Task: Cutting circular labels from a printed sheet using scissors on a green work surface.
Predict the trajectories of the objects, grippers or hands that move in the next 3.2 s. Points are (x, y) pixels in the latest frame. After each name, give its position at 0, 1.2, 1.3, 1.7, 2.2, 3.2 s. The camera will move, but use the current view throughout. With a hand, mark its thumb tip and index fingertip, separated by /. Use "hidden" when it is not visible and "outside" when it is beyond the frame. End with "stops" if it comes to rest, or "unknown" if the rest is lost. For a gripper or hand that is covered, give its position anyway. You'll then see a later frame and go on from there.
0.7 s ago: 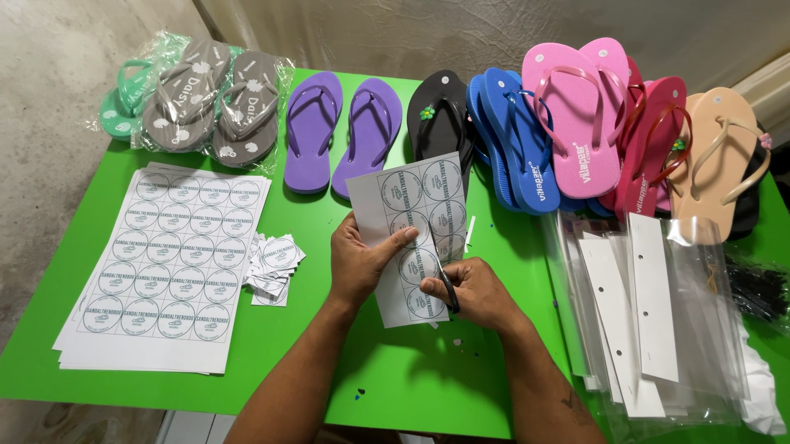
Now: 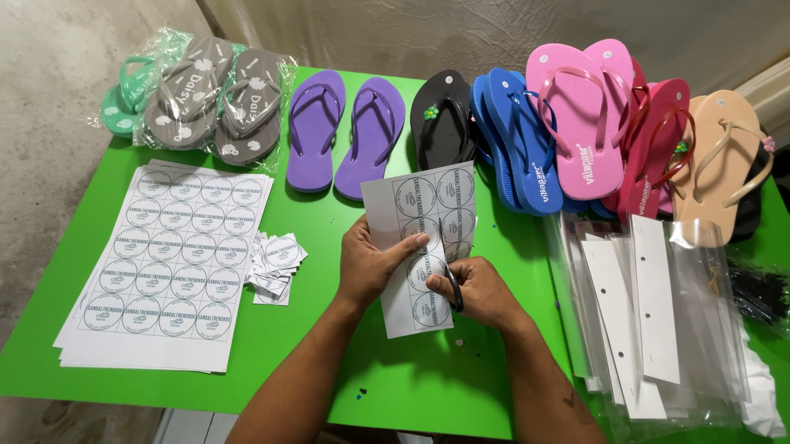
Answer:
left hand: (434, 237)/(408, 223) (434, 235)/(410, 223) (435, 236)/(410, 224) (410, 213)/(388, 210) (421, 227)/(399, 218) (413, 231)/(398, 216)

